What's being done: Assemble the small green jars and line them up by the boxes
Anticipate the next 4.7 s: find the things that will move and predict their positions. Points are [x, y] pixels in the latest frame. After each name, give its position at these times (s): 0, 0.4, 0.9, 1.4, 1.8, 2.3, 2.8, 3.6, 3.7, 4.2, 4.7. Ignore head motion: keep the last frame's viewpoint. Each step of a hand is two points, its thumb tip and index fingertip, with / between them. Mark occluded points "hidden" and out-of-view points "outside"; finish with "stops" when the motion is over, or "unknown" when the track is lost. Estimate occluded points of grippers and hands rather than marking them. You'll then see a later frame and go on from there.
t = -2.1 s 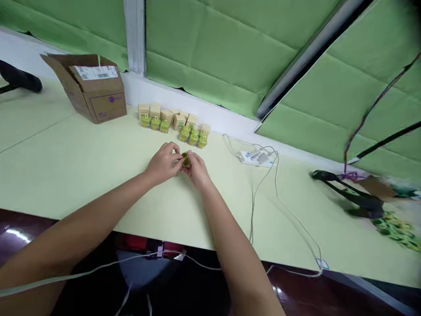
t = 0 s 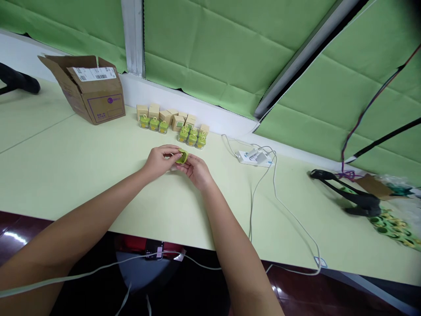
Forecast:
green jar lid: [182, 157] [184, 157] [182, 157] [181, 160] [181, 158] [181, 157] [182, 158] [192, 152] [192, 152] [190, 153] [188, 153]
white cylindrical insert: [174, 169] [174, 169] [174, 169] [174, 169] [174, 169] [174, 169] [174, 169] [176, 169] [177, 169] [177, 151] [179, 152]
left hand: [183, 155]/[182, 153] [184, 156]/[183, 154] [183, 157]/[174, 154] [184, 160]/[180, 155] [183, 157]/[179, 153] [183, 160]/[183, 152] [183, 158]/[183, 152] [175, 170]/[181, 171] [175, 170]/[181, 171] [179, 154]/[178, 148] [180, 153]/[177, 147]
right hand: [183, 155]/[181, 155] [182, 154]/[183, 158] [182, 153]/[183, 156] [182, 153]/[183, 158] [181, 154]/[182, 157] [181, 152]/[182, 158] [181, 156]/[181, 159] [194, 150]/[194, 155] stops

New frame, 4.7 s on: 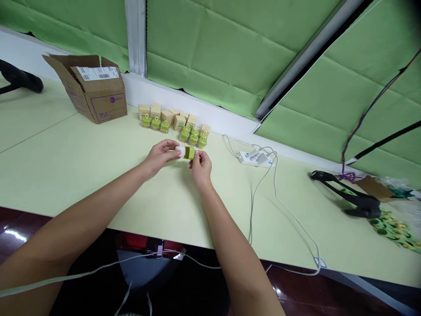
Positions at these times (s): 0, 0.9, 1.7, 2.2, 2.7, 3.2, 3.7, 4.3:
left hand: [182, 152]/[178, 147] [186, 155]/[181, 147] [188, 156]/[184, 148] [186, 157]/[185, 148] [184, 157]/[187, 151] [184, 157]/[189, 151] stops
right hand: [194, 149]/[192, 155] [196, 151]/[193, 155] [195, 149]/[192, 155] [191, 150]/[189, 147] [187, 152]/[185, 146] [185, 153]/[184, 147] [186, 152]/[184, 150] [185, 153]/[183, 152]

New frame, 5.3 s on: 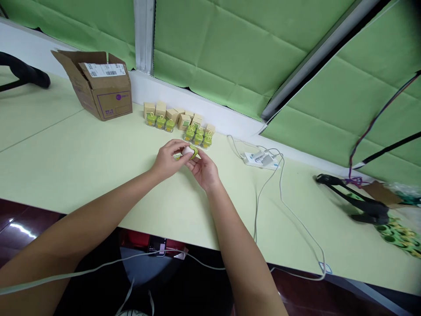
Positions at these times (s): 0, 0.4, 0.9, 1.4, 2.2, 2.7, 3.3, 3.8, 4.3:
green jar lid: [194, 152] [192, 154] [191, 152] [190, 150] [190, 148] [201, 152] [187, 157] [185, 161] [184, 160]
white cylindrical insert: [188, 152] [186, 152] [186, 152] [184, 151] [191, 151] [195, 151] [182, 160] hidden hidden
left hand: [191, 154]/[192, 146] [190, 152]/[188, 145] [195, 158]/[186, 147] [195, 157]/[186, 145] [193, 156]/[185, 146] [175, 144]/[169, 131] [185, 169]/[188, 154] [185, 170]/[190, 156] [187, 167]/[188, 161]
right hand: [197, 150]/[192, 148] [196, 148]/[194, 153] [199, 150]/[196, 152] [196, 152]/[195, 152] [196, 152]/[195, 154] [208, 149]/[207, 152] [193, 154]/[191, 153] [189, 158]/[185, 159] [187, 159]/[186, 160]

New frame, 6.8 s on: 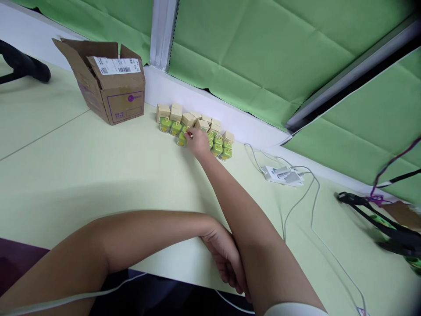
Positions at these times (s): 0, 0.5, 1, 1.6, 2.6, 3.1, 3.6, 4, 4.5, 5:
green jar lid: [227, 151] [227, 151] [226, 151] [215, 172] [227, 170] [227, 170] [234, 171] [227, 171] [224, 169] hidden
clear jar base: [225, 156] [225, 156] [224, 157] [214, 177] [210, 167] [209, 168] stops
left hand: [238, 290]/[242, 295] [254, 291]/[254, 293] [249, 250]/[246, 250] [216, 176]/[218, 162] [209, 171]/[210, 158] [223, 169]/[224, 164] [229, 183]/[212, 183] [223, 168]/[218, 168] [222, 174]/[223, 165] [221, 175]/[224, 169]
right hand: [186, 134]/[183, 135] [232, 142]/[230, 138] [229, 150]/[227, 149] [220, 167]/[217, 169] [229, 169]/[229, 170] [229, 167]/[230, 168] [236, 170]/[237, 171] [228, 168]/[230, 170] [227, 165]/[221, 164] [222, 165]/[215, 168]

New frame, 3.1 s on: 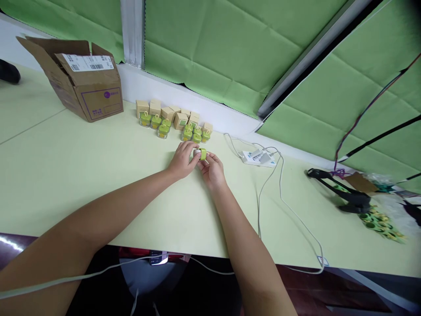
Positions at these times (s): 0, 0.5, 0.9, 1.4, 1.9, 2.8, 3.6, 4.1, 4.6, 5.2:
white cylindrical insert: [197, 154] [206, 155] [200, 156] [197, 155] [196, 158] [198, 158] hidden hidden hidden hidden
left hand: [199, 154]/[200, 149] [206, 166]/[191, 167] [201, 154]/[197, 155] [200, 160]/[201, 151] [199, 160]/[202, 155] [198, 162]/[199, 155] [197, 162]/[201, 153] [196, 158]/[198, 162] stops
right hand: [205, 153]/[207, 154] [213, 156]/[215, 157] [206, 154]/[207, 155] [204, 151]/[200, 152] [199, 151]/[194, 155] [200, 151]/[198, 154] [210, 150]/[208, 153] [202, 147]/[197, 154] [203, 147]/[197, 159] [203, 147]/[198, 154]

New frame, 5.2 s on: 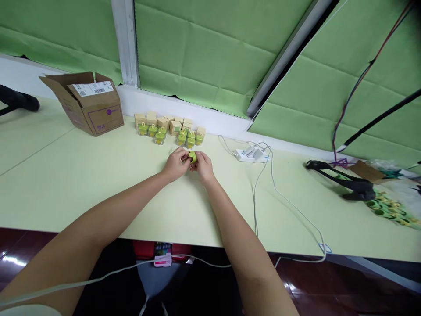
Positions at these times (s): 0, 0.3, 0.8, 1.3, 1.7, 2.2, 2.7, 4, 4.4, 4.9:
green jar lid: [193, 157] [191, 156] [191, 157] [191, 156] [193, 157] [203, 161] [196, 168] [190, 179] stops
left hand: [188, 159]/[188, 161] [188, 159]/[188, 160] [189, 158]/[190, 159] [189, 159]/[187, 160] [190, 161]/[188, 161] [174, 166]/[173, 166] [176, 165]/[175, 167] [175, 144]/[181, 155] [171, 141]/[182, 152] [168, 140]/[182, 151]
right hand: [195, 148]/[191, 155] [194, 151]/[193, 156] [194, 152]/[195, 155] [194, 152]/[193, 156] [195, 150]/[193, 149] [206, 152]/[201, 156] [196, 157]/[196, 169] unknown

